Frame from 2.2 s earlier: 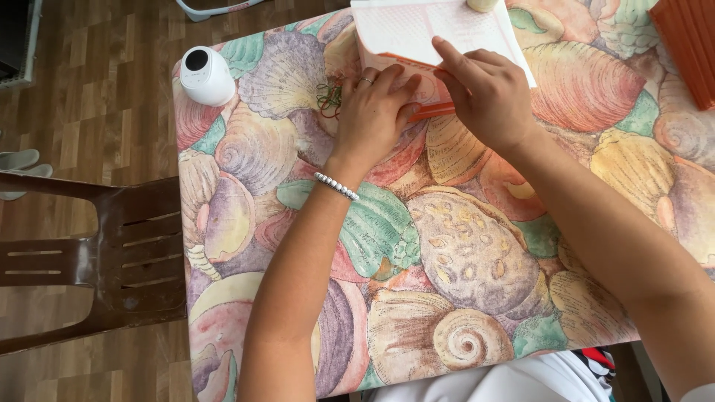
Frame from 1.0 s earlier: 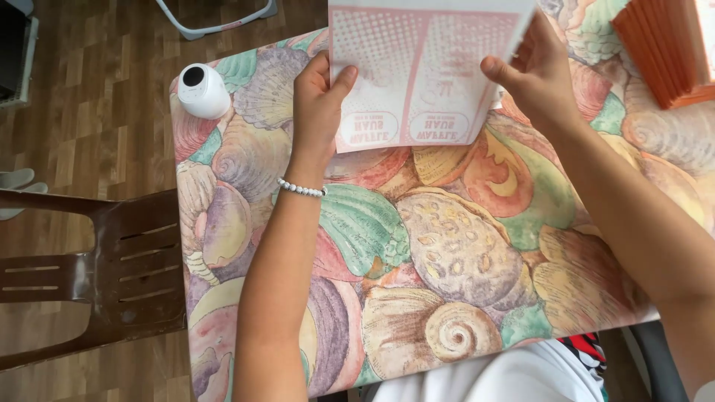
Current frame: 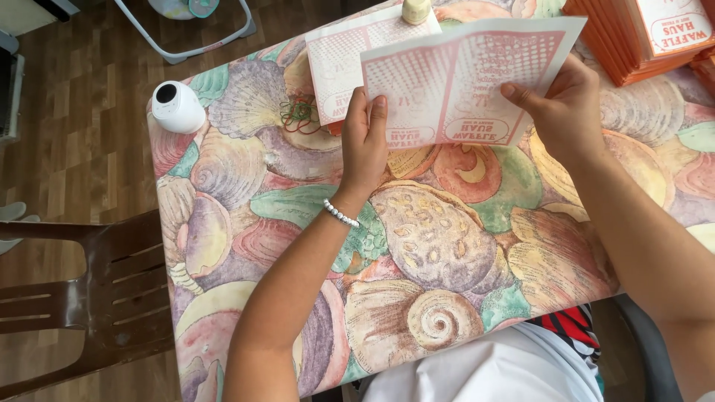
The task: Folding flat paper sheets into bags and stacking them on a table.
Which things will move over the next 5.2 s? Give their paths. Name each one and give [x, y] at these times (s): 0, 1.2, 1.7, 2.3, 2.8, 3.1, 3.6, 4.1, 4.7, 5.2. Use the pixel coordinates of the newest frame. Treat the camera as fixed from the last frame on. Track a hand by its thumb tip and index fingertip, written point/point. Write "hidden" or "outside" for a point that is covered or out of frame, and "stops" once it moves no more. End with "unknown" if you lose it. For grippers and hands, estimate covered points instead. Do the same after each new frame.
thin bunch of pink-printed Waffle Haus paper sheets: [456, 87] [453, 87] [448, 93] [470, 224] [468, 220] [469, 220] [466, 221] [467, 222] [467, 221] [472, 214]
left hand: [381, 97]/[382, 103] [375, 108]/[382, 116] [374, 113]/[381, 120] [386, 175]/[381, 155] [393, 174]/[396, 171] [386, 168]/[392, 174] [394, 170]/[404, 169] [395, 173]/[388, 190] [398, 176]/[396, 169] [415, 162]/[419, 166]
right hand: [503, 88]/[518, 63] [497, 101]/[508, 73] [429, 54]/[443, 33] [444, 153]/[437, 155] [441, 166]/[435, 165] [444, 166]/[439, 166] [463, 174]/[436, 170] [459, 181]/[433, 174] [452, 175]/[421, 171] [450, 164]/[456, 163]

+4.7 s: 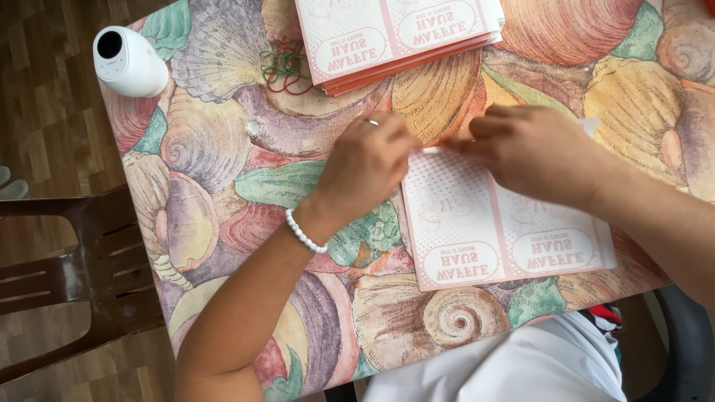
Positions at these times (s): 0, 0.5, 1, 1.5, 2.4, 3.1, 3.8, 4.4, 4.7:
thin bunch of pink-printed Waffle Haus paper sheets: [503, 210] [515, 208] [482, 161] [487, 96] [475, 88] [476, 89] [474, 77] [480, 95] [470, 96]
left hand: [416, 153]/[414, 143] [442, 141]/[446, 144] [373, 96]/[380, 107] [381, 110]/[383, 86] [365, 109]/[352, 68] [366, 115]/[366, 103] [366, 112]/[374, 115] [368, 115]/[375, 105] [367, 116]/[376, 108]
right hand: [485, 149]/[445, 144] [490, 142]/[496, 139] [585, 134]/[551, 79] [566, 82]/[572, 49] [541, 83]/[556, 34] [538, 94]/[546, 17] [529, 93]/[538, 59] [549, 81]/outside [440, 81]/outside

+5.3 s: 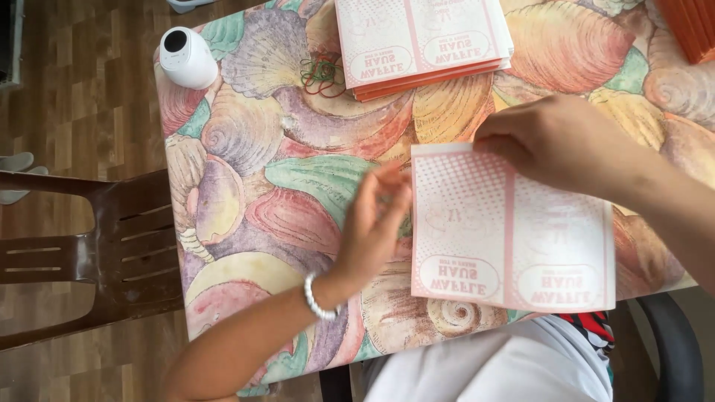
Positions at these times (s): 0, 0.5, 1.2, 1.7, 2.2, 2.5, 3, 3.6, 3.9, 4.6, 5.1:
thin bunch of pink-printed Waffle Haus paper sheets: [512, 227] [501, 216] [503, 213] [505, 214] stops
left hand: [410, 190]/[405, 168] [425, 155]/[433, 154] [426, 149]/[430, 157] [435, 151]/[425, 165] [432, 154]/[426, 162] [433, 158]/[440, 150] [442, 180]/[456, 154] [445, 174]/[472, 153] [456, 181]/[466, 169] [475, 180]/[481, 164] [480, 175]/[504, 156]
right hand: [486, 140]/[479, 140] [471, 152]/[464, 149] [492, 164]/[462, 155] [492, 170]/[466, 159] [495, 163]/[451, 156] [493, 168]/[457, 161] [513, 169]/[484, 155] [512, 169]/[484, 158] [535, 170]/[502, 156] [570, 170]/[531, 156] [573, 171]/[539, 157]

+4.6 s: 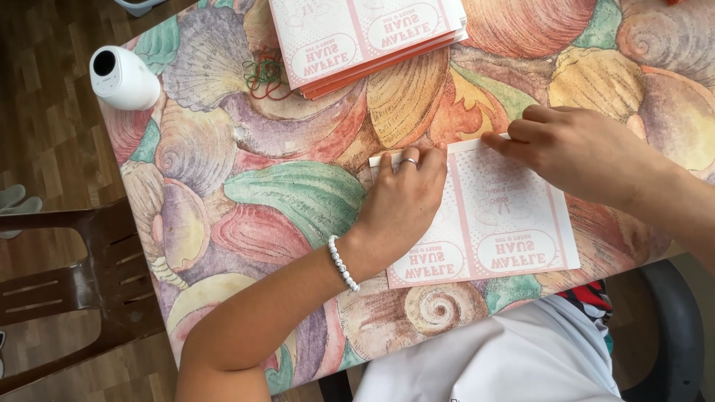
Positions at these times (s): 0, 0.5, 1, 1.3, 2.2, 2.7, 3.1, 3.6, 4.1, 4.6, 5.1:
thin bunch of pink-printed Waffle Haus paper sheets: [469, 208] [469, 209] [467, 208] [468, 207] [471, 219] [468, 213] [468, 213] [465, 211] [515, 216] [553, 139] [515, 146]
left hand: [430, 175]/[434, 156] [437, 167]/[459, 144] [437, 172]/[467, 144] [437, 171]/[466, 143] [385, 182]/[409, 159] [385, 181]/[412, 159] [383, 179]/[404, 161] [471, 180]/[463, 134] [501, 169]/[486, 158] [479, 142]/[468, 149] [478, 145]/[476, 144]
right hand: [532, 148]/[490, 139] [536, 149]/[499, 138] [555, 141]/[507, 133] [574, 140]/[548, 138] [454, 171]/[441, 165] [537, 151]/[537, 152] [475, 158]/[470, 159] [534, 146]/[535, 150] [684, 143]/[625, 74] [593, 145]/[612, 119] [473, 152]/[512, 48]

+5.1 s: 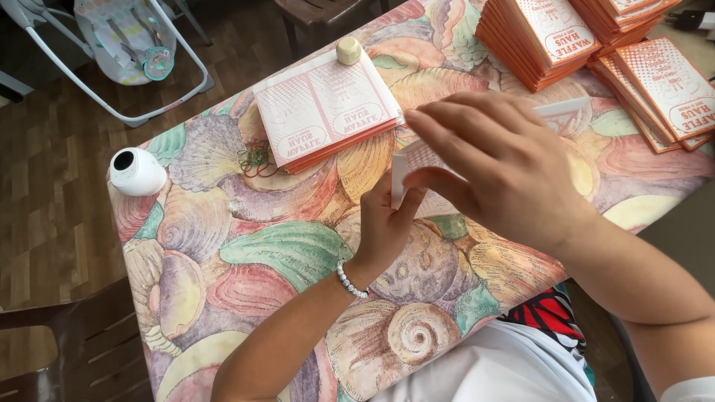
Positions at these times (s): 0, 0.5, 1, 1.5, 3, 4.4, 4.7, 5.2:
thin bunch of pink-printed Waffle Haus paper sheets: [447, 184] [472, 205] [461, 232] [461, 234] [461, 237] [469, 240] stops
left hand: [422, 186]/[422, 188] [439, 217]/[430, 215] [401, 215]/[392, 192] [402, 213]/[392, 183] [401, 213]/[393, 182] [411, 210]/[422, 178] stops
right hand: [407, 178]/[414, 121] [405, 140]/[406, 139] [400, 176]/[396, 167] [405, 175]/[401, 170] [429, 184]/[435, 193] [499, 171]/[483, 170] [499, 176]/[489, 177] [497, 184]/[478, 181]

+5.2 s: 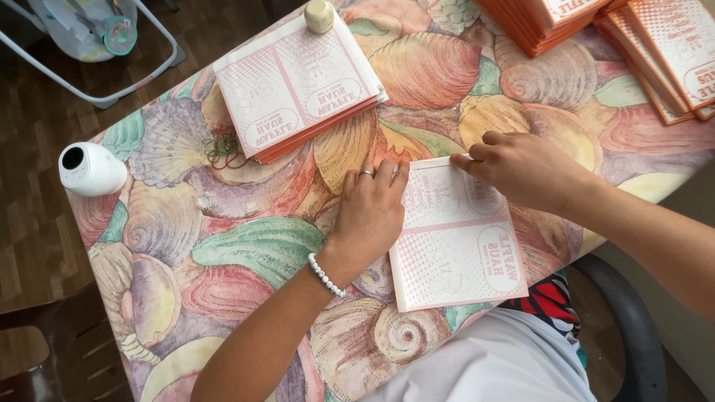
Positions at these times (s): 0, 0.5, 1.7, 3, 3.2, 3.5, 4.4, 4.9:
thin bunch of pink-printed Waffle Haus paper sheets: [456, 229] [454, 228] [455, 230] [452, 229] [453, 231] [452, 229] [398, 146] [423, 115]
left hand: [389, 203]/[405, 163] [395, 196]/[414, 163] [402, 191]/[425, 160] [387, 187]/[408, 168] [387, 188]/[397, 174] [396, 173]/[389, 164] [325, 110]/[325, 112] [362, 139]/[366, 130]
right hand: [487, 167]/[467, 165] [493, 167]/[456, 158] [490, 167]/[475, 160] [432, 182]/[423, 178] [452, 177]/[446, 174] [482, 172]/[488, 172] [424, 126]/[417, 106] [446, 104]/[447, 82]

